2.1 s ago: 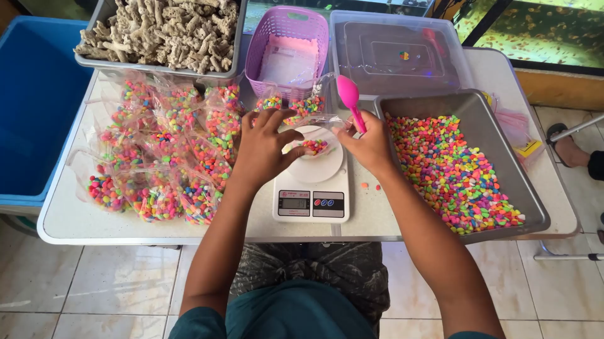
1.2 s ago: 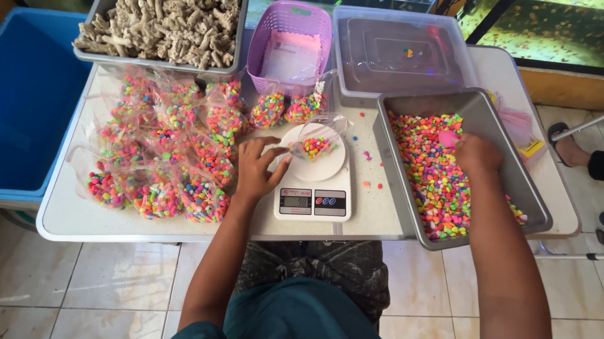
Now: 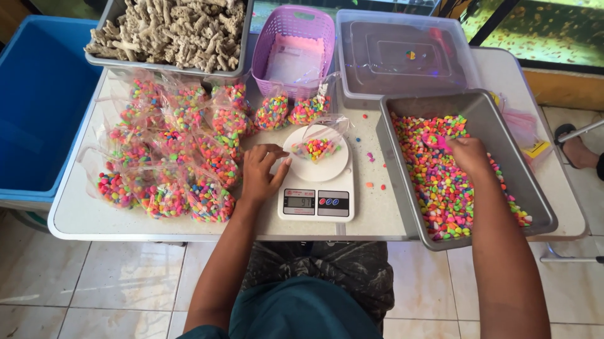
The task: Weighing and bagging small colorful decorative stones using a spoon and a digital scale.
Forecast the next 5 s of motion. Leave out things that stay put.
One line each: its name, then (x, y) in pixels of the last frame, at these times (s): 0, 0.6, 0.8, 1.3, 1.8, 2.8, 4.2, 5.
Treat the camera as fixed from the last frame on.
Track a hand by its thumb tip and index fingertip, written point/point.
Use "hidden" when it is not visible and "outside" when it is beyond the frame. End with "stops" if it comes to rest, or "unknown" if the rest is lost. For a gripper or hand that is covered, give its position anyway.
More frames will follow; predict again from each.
pink plastic spoon: (441, 142) (439, 133) (425, 131) (344, 136) (333, 135) (444, 154) (442, 154) (440, 147)
right hand: (444, 140)/(445, 147) (438, 143)/(439, 138) (424, 143)/(427, 135) (348, 144)/(347, 135) (341, 137)/(346, 153) (447, 153)/(450, 154) (444, 156)/(441, 149) (444, 147)/(445, 143)

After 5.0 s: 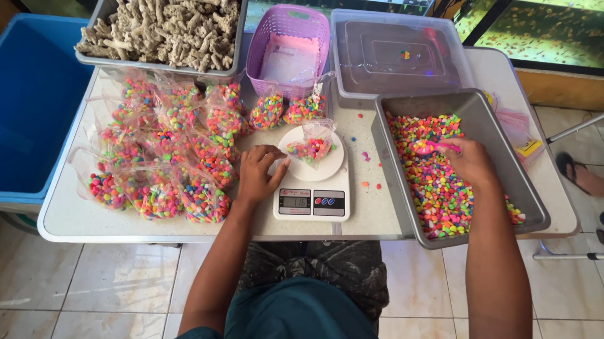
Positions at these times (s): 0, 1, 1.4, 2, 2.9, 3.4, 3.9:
pink plastic spoon: (434, 147) (338, 135) (333, 136) (320, 132) (351, 114) (360, 110) (380, 97)
left hand: (287, 162)/(284, 158) (288, 162)/(285, 158) (288, 163)/(286, 157) (288, 163)/(285, 158) (302, 142)/(296, 114) (303, 130)/(303, 113) (325, 153)/(321, 142)
right hand: (438, 147)/(440, 143) (348, 138)/(346, 128) (335, 143)/(338, 133) (335, 138)/(334, 141) (339, 139)/(344, 139) (345, 137)/(353, 136) (370, 108)/(369, 121)

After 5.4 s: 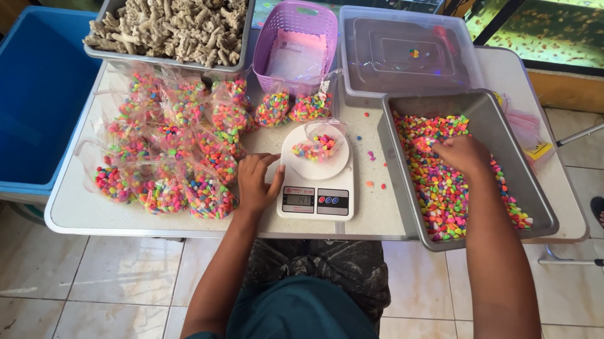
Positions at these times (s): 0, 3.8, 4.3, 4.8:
pink plastic spoon: (429, 143) (444, 107) (439, 136) (427, 145)
right hand: (431, 149)/(438, 158) (450, 113)/(457, 138) (451, 137)/(451, 143) (434, 145)/(434, 151)

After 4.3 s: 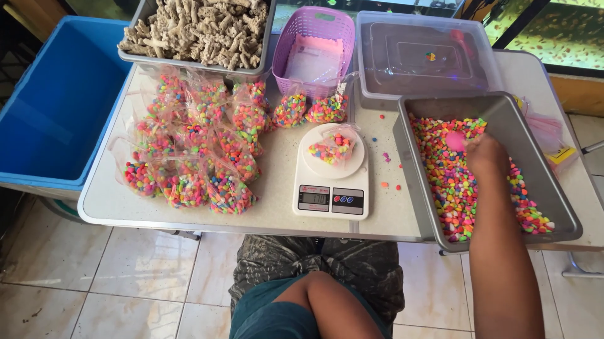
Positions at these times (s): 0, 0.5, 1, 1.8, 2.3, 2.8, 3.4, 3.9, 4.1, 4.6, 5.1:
pink plastic spoon: (458, 141) (445, 150) (439, 162) (442, 152) (425, 142) (361, 145) (356, 141) (481, 181) (485, 197) (474, 191) (458, 193)
right hand: (470, 142)/(469, 148) (452, 150)/(452, 156) (450, 159)/(444, 165) (450, 148)/(446, 150) (431, 156)/(427, 141) (374, 156)/(367, 146) (374, 140)/(375, 161) (493, 182)/(482, 179) (497, 195)/(489, 191) (480, 193)/(469, 187) (463, 196)/(460, 193)

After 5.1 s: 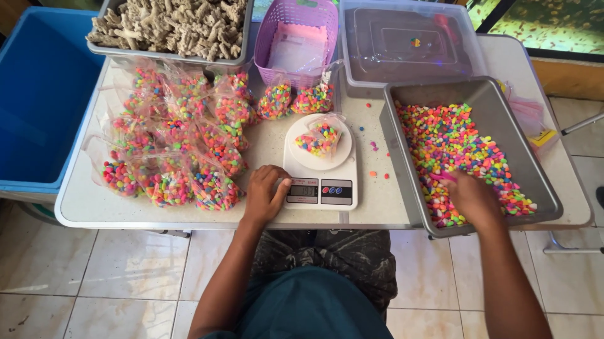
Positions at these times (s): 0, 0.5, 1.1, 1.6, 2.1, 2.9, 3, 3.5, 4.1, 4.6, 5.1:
pink plastic spoon: (444, 177) (444, 171) (439, 161) (383, 144) (335, 128) (345, 103) (343, 98) (352, 101) (342, 106) (350, 102) (351, 104)
left hand: (288, 179)/(288, 182) (288, 179)/(287, 181) (287, 180)/(286, 181) (289, 178)/(288, 181) (291, 178)/(288, 182) (306, 154)/(296, 151) (316, 146)/(299, 138) (302, 120)/(300, 98) (331, 143)/(300, 106) (308, 128)/(306, 106) (306, 133)/(302, 115)
right hand: (449, 180)/(446, 177) (441, 176)/(442, 170) (444, 170)/(445, 162) (394, 156)/(388, 145) (350, 131)/(349, 142) (332, 132)/(349, 137) (330, 130)/(344, 131) (345, 125)/(357, 126) (334, 134)/(346, 126) (347, 126)/(354, 127) (348, 131)/(361, 132)

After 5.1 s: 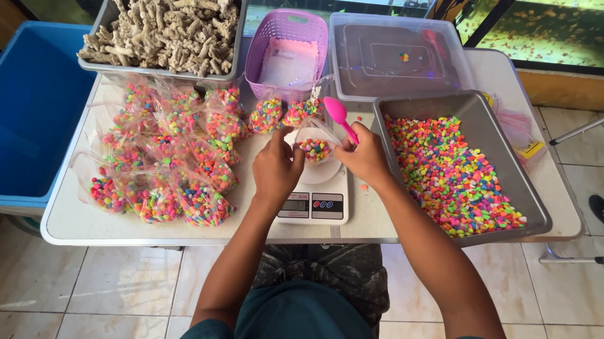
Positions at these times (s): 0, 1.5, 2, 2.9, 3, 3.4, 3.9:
pink plastic spoon: (341, 119) (415, 154) (413, 162) (420, 142) (409, 147) (336, 157) (323, 144)
left hand: (296, 149)/(292, 130) (271, 180)/(268, 178) stops
right hand: (339, 146)/(351, 147) (419, 161)/(419, 156) (414, 167)/(412, 160) (417, 154)/(419, 135) (411, 159)/(409, 139) (343, 171)/(337, 153) (339, 151)/(330, 145)

